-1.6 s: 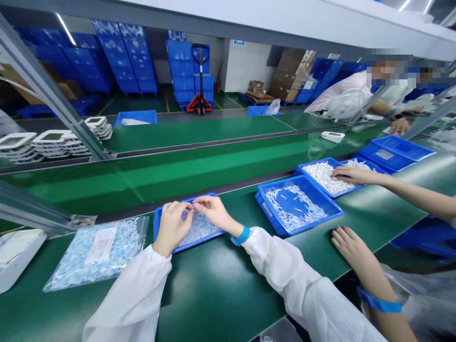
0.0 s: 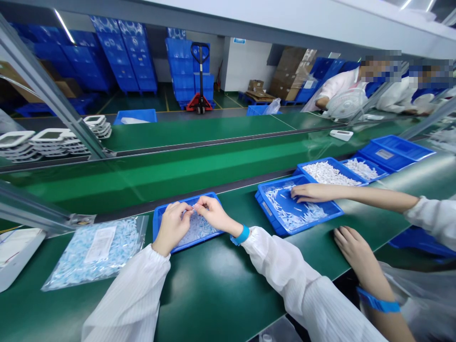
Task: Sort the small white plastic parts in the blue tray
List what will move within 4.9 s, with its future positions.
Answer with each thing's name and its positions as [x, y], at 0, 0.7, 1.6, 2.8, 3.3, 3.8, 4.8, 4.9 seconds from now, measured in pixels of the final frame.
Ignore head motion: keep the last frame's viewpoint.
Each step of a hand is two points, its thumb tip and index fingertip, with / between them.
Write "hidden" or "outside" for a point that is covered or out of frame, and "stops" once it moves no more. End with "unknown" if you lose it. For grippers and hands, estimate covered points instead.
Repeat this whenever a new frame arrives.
left hand: [190, 210]/[192, 214] [188, 213]/[192, 216] [187, 208]/[191, 210] [188, 209]/[194, 203] [189, 210]/[193, 211] [186, 215]/[194, 219] [188, 209]/[190, 214] [187, 209]/[190, 214]
right hand: [194, 205]/[198, 211] [195, 212]/[194, 217] [192, 206]/[197, 213] [192, 207]/[200, 214] [195, 203]/[199, 213] [193, 209]/[201, 219] [193, 208]/[187, 207] [193, 208]/[188, 209]

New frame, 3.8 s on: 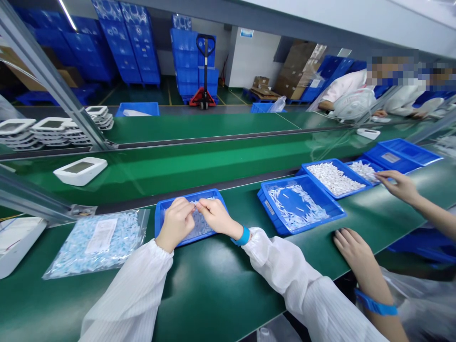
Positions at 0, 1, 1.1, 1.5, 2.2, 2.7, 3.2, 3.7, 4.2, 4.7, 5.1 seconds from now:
right hand: [196, 204]/[204, 215] [196, 203]/[190, 202] [195, 203]/[191, 204] [195, 204]/[198, 213] [198, 210]/[197, 216] [200, 197]/[200, 211] [199, 199]/[202, 211] [196, 201]/[200, 212] [197, 198]/[200, 213] [194, 202]/[199, 216] [197, 197]/[200, 211]

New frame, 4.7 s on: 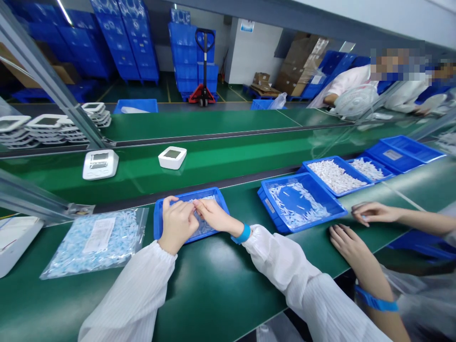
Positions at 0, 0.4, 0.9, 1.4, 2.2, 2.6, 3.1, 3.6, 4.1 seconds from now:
left hand: [188, 211]/[193, 215] [191, 207]/[195, 212] [193, 205]/[195, 208] [190, 206]/[197, 205] [193, 204]/[198, 200] [191, 203]/[195, 205] stops

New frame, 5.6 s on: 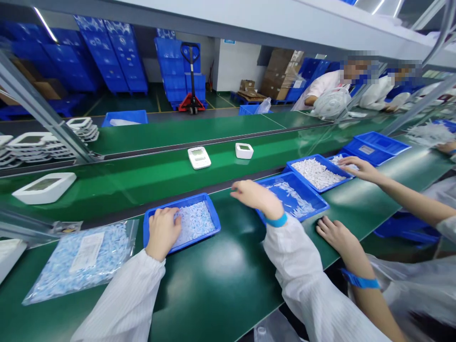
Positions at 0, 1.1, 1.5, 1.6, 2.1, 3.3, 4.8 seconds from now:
right hand: [222, 197]/[224, 199] [192, 205]/[190, 207] [184, 209]/[183, 211] [183, 210]/[182, 211] [184, 210]/[184, 209] [185, 206]/[189, 211] [185, 206]/[189, 210]

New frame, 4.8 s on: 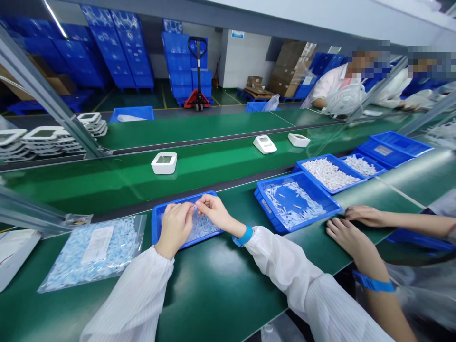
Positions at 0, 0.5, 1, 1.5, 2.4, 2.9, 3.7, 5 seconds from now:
small white plastic part: [195, 205] [195, 206] [195, 208] [196, 205] [223, 179] [258, 176] hidden hidden
right hand: [194, 203]/[198, 208] [196, 205]/[197, 210] [197, 210]/[196, 217] [196, 204]/[200, 207] [223, 177]/[226, 181] [260, 172]/[264, 178] [200, 199]/[204, 201] [196, 203]/[200, 210]

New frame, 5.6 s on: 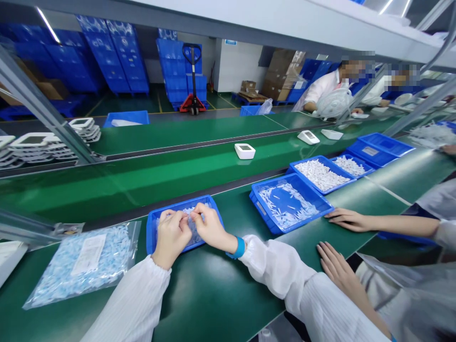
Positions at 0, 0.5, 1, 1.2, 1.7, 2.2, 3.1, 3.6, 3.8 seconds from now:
left hand: [183, 218]/[188, 221] [186, 219]/[189, 222] [190, 222]/[192, 222] [193, 219]/[191, 217] unknown
right hand: [193, 213]/[194, 219] [195, 218]/[197, 222] [191, 216]/[195, 220] [192, 211]/[197, 216] [189, 215]/[192, 218] [193, 216]/[194, 219] [189, 213]/[193, 224] [190, 219]/[194, 229] [191, 219]/[195, 229]

